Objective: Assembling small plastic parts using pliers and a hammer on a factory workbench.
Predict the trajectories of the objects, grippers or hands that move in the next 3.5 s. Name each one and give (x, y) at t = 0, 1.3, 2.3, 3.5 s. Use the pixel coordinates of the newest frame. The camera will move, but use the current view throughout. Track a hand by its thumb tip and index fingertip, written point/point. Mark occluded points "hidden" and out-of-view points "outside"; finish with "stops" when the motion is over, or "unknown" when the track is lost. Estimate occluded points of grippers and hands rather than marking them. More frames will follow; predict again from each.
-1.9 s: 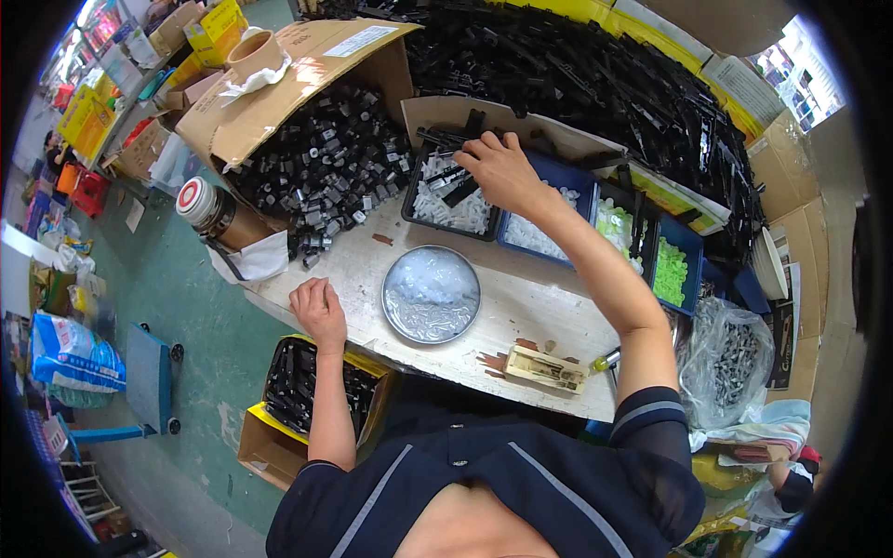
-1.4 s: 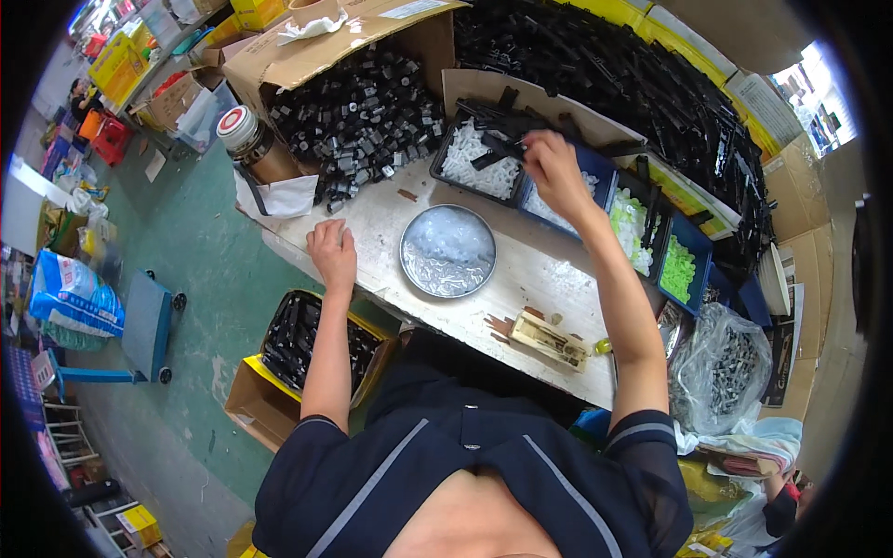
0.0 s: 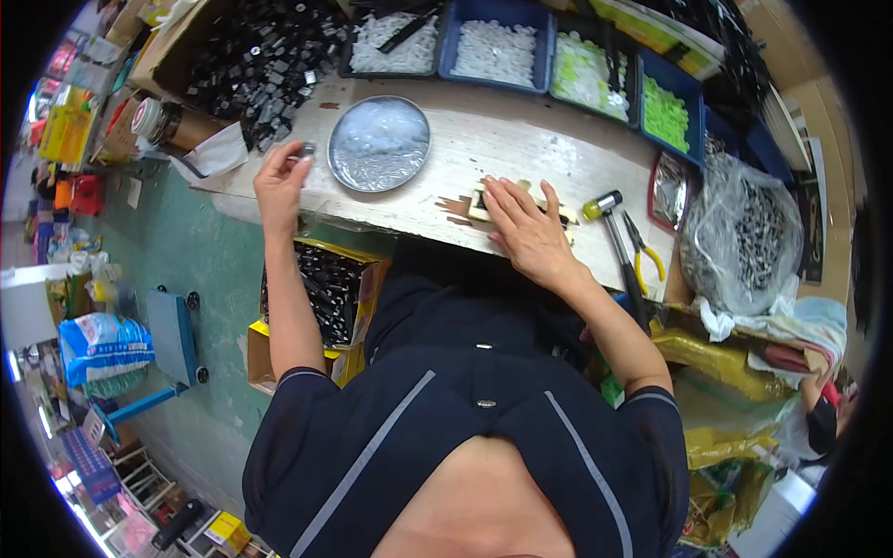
small silver and black motor: (306, 151) (494, 204) stops
left hand: (312, 161)/(306, 145) (486, 201)/(482, 196) (503, 57)/(500, 48) (531, 166)/(542, 166)
right hand: (496, 234)/(490, 194) (522, 226)/(520, 207) (669, 198)/(670, 192) (557, 175)/(560, 169)

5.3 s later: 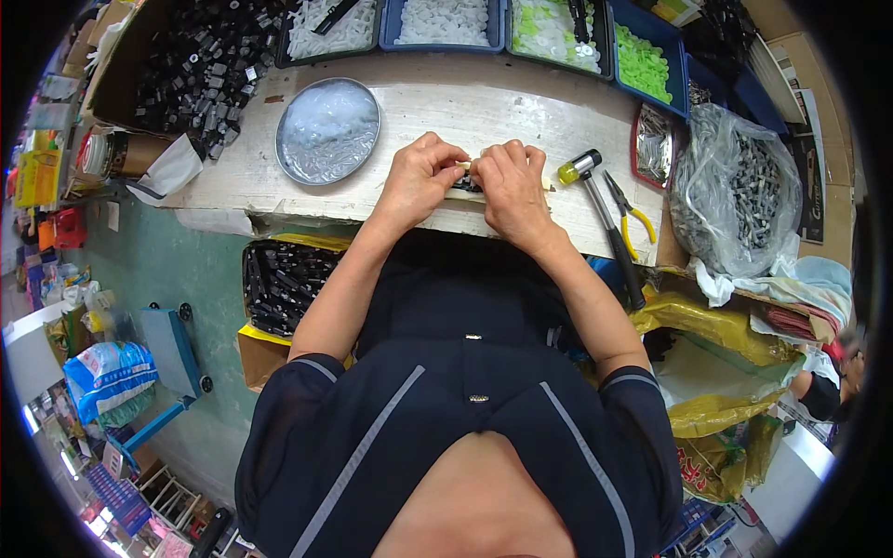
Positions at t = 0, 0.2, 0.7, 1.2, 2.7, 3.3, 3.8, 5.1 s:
white plastic gear: (465, 169) (461, 174) (455, 185) (455, 185) hidden hidden hidden hidden
pale green plastic gear: hidden hidden hidden hidden (501, 152) (479, 180) (487, 176) hidden
left hand: (461, 173)/(464, 161) (464, 171)/(464, 157) (548, 54)/(541, 39) (545, 38)/(544, 32) (491, 154)/(497, 149) (474, 197)/(485, 169) (476, 192)/(481, 172) (617, 91)/(618, 85)
right hand: (481, 176)/(479, 173) (494, 170)/(490, 162) (645, 152)/(649, 141) (653, 146)/(650, 138) (514, 147)/(509, 136) (496, 192)/(496, 182) (516, 187)/(508, 176) (648, 155)/(643, 145)

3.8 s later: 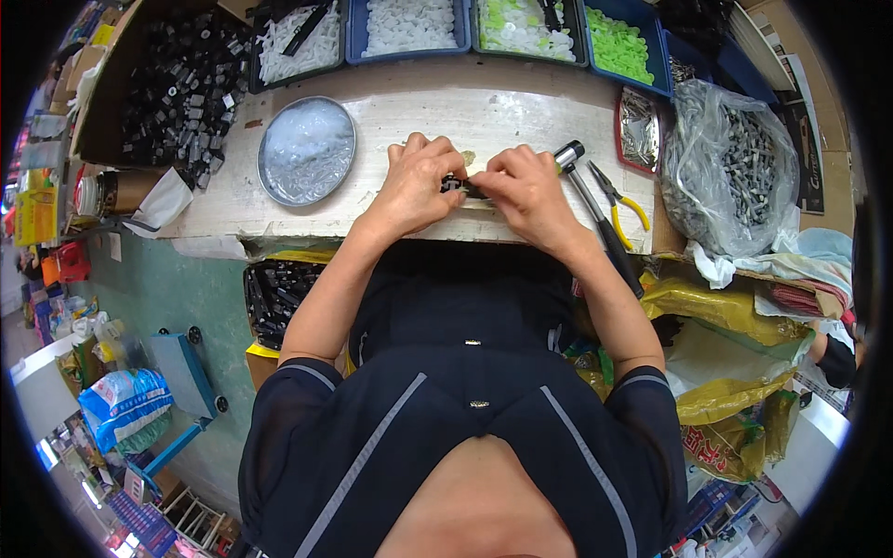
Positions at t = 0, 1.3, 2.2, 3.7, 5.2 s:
bright green plastic gear: hidden (583, 69) (515, 165) (487, 179) hidden
left hand: (456, 200)/(458, 179) (588, 79)/(589, 72) (520, 179)/(519, 162) (453, 172)/(453, 165) (471, 200)/(474, 188)
right hand: (495, 190)/(485, 180) (632, 140)/(625, 130) (535, 155)/(535, 151) (498, 184)/(500, 178) (730, 161)/(735, 150)

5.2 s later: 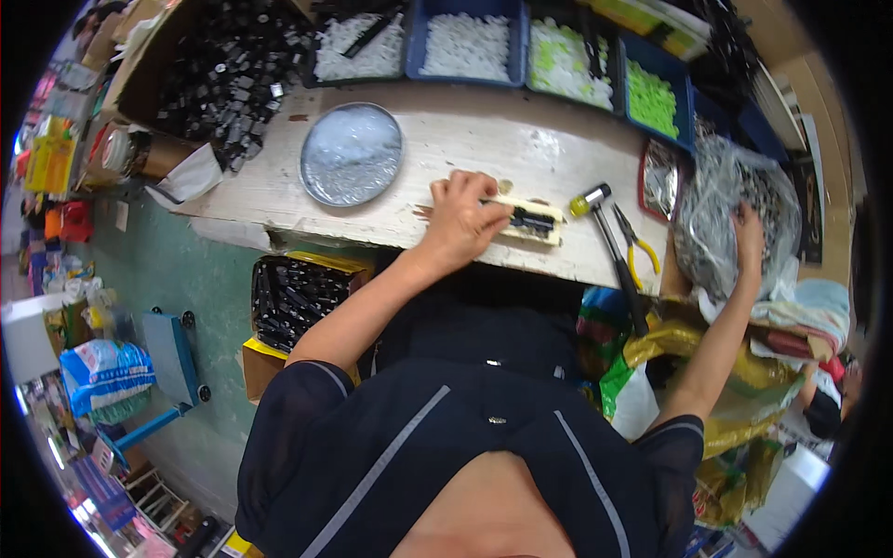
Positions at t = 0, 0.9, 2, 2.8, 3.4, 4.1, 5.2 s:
grey cylindrical part: hidden hidden (752, 228) (746, 223) (759, 215) (601, 182) (483, 185)
small white plastic connector: hidden hidden (390, 15) (365, 22) hidden hidden hidden
left hand: (505, 225)/(509, 214) (394, 32)/(391, 19) (386, 20)/(385, 12) (359, 7)/(360, 7) (353, 70)/(355, 66) (366, 162)/(366, 160) (357, 169)/(359, 164)
right hand: (740, 215)/(745, 204) (732, 215)/(739, 203) (746, 220)/(747, 220) (747, 214)/(745, 215) (753, 211)/(759, 205) (609, 196)/(611, 182) (502, 198)/(497, 184)

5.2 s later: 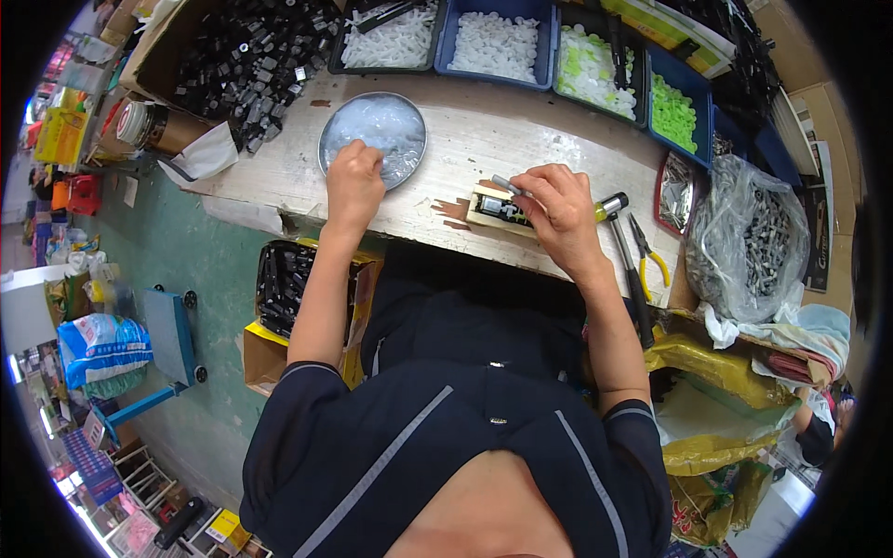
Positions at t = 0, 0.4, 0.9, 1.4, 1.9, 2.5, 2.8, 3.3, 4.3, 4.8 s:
grey cylindrical part: (507, 184) (496, 177) (499, 175) (530, 200) (556, 222) stops
small white plastic connector: hidden (442, 153) (475, 166) (504, 190) (533, 215) (531, 216) (533, 214) hidden hidden hidden
black plastic housing cover: hidden hidden hidden hidden hidden hidden hidden hidden outside (582, 108)
left hand: (380, 159)/(383, 153) (440, 155)/(440, 145) (465, 162)/(466, 157) (499, 176)/(500, 182) (520, 221)/(524, 199) (519, 224)/(525, 215) (515, 221)/(521, 220) (513, 227)/(518, 223) (511, 231)/(515, 226) (519, 222)/(523, 216)
right hand: (523, 198)/(520, 185) (512, 195)/(510, 179) (513, 193)/(509, 174) (547, 214)/(544, 198) (570, 234)/(571, 220) (563, 233)/(562, 222) (575, 239)/(565, 225) (613, 127)/(608, 118) (715, 22)/(713, 19) (645, 135)/(642, 135)

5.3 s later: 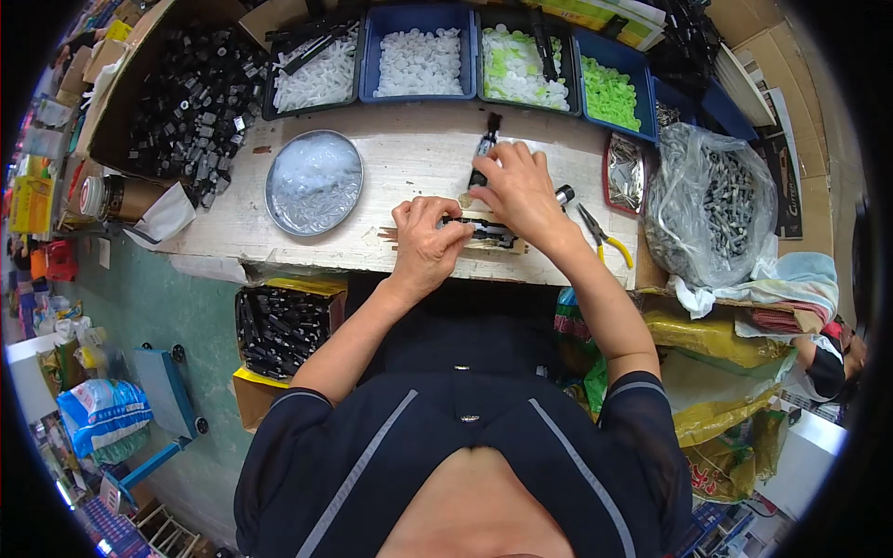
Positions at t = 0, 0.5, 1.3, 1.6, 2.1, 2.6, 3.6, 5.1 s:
black plastic housing base: (480, 232) (480, 232) (480, 232) hidden hidden hidden hidden (482, 135)
black plastic housing cover: (484, 151) (491, 155) (491, 184) (454, 221) (453, 223) (480, 226) (473, 224) (483, 131)
yellow-faced hammer with black handle: (586, 248) (586, 248) (586, 248) (586, 248) (586, 248) (580, 244) (563, 274) (587, 258)
right hand: (484, 187)/(483, 170) (489, 166)/(497, 154) (485, 198)/(485, 165) (454, 233)/(446, 208) (470, 233)/(465, 201) (572, 236)/(576, 223) (530, 251)/(541, 250) (561, 106)/(563, 99)

